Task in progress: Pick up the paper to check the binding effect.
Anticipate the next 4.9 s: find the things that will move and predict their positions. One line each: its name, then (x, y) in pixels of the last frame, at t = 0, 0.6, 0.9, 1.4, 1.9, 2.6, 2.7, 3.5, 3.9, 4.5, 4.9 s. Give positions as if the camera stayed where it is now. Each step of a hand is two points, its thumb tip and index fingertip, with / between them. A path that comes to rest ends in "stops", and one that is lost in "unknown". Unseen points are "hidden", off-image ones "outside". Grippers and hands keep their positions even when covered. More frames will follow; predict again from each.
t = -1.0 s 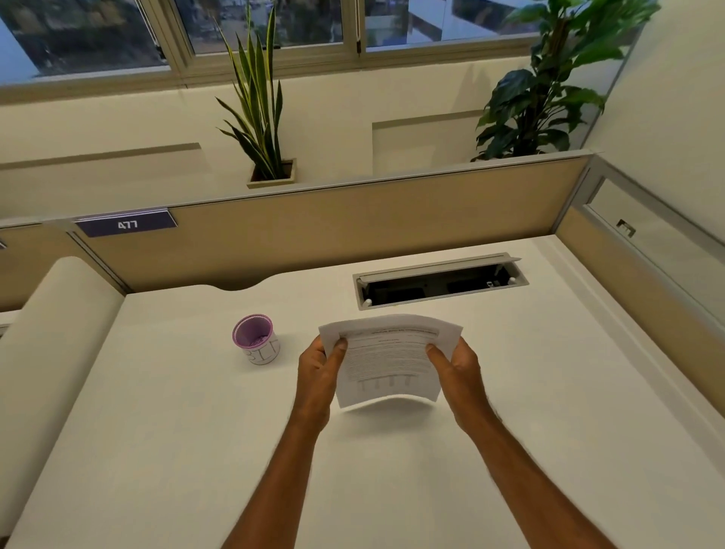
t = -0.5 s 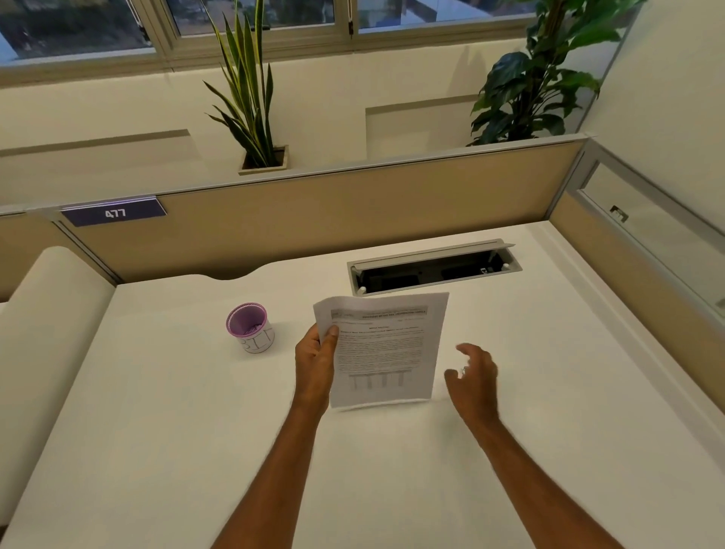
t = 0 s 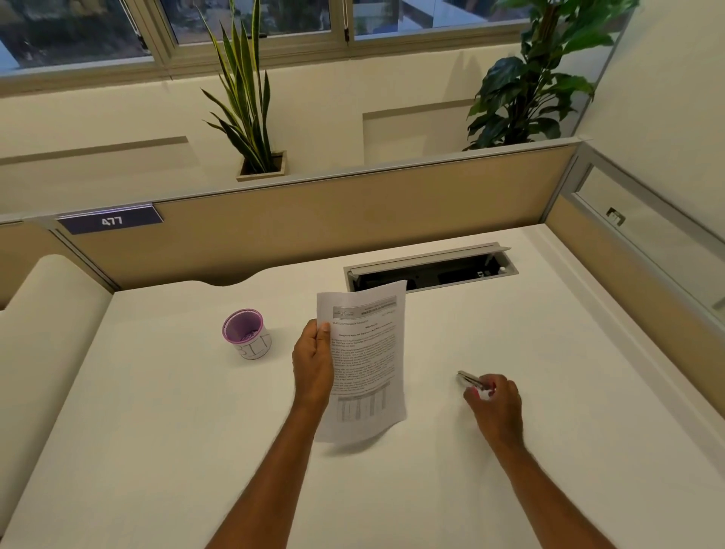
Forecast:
stack of printed paper sheets: (362, 362) (374, 355) (362, 353) (363, 353) (360, 356) (359, 360) (360, 361) (361, 360) (363, 346) (354, 349) (364, 349)
small pink and silver stapler: (476, 384) (439, 284) (404, 285) (413, 285) (407, 282) (389, 288) (380, 297) (377, 300) (417, 272) (458, 412) (459, 414)
left hand: (327, 324)/(337, 334) (349, 311)/(355, 323) (347, 306)/(350, 317) (347, 308)/(350, 318) (351, 311)/(354, 316) (351, 315)/(355, 317) (354, 316)/(356, 319) (358, 317)/(356, 317) (339, 315)/(347, 316) (322, 312)/(335, 310) (328, 313)/(341, 311)
right hand: (469, 389)/(479, 380) (408, 279)/(435, 277) (387, 293)/(401, 269) (392, 289)/(406, 260) (386, 288)/(412, 279) (377, 304)/(384, 275) (371, 312)/(376, 282) (372, 306)/(379, 295) (402, 271)/(413, 259) (450, 420)/(462, 410) (424, 388)/(434, 370)

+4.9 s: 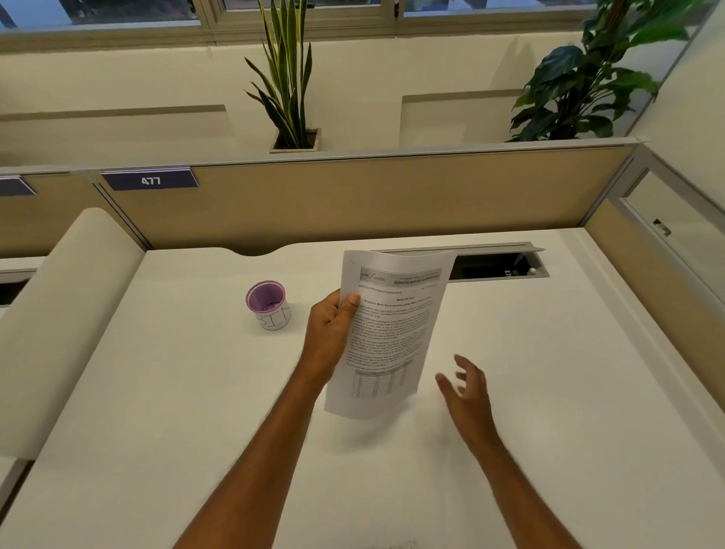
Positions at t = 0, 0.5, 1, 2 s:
stack of printed paper sheets: (386, 333) (378, 337) (375, 354) (377, 351)
left hand: (354, 293)/(367, 292) (340, 308)/(342, 306) (332, 363)/(331, 366) (350, 368)/(336, 339)
right hand: (440, 380)/(451, 363) (423, 355)/(430, 342) (413, 377)/(422, 349) (419, 373)/(434, 346)

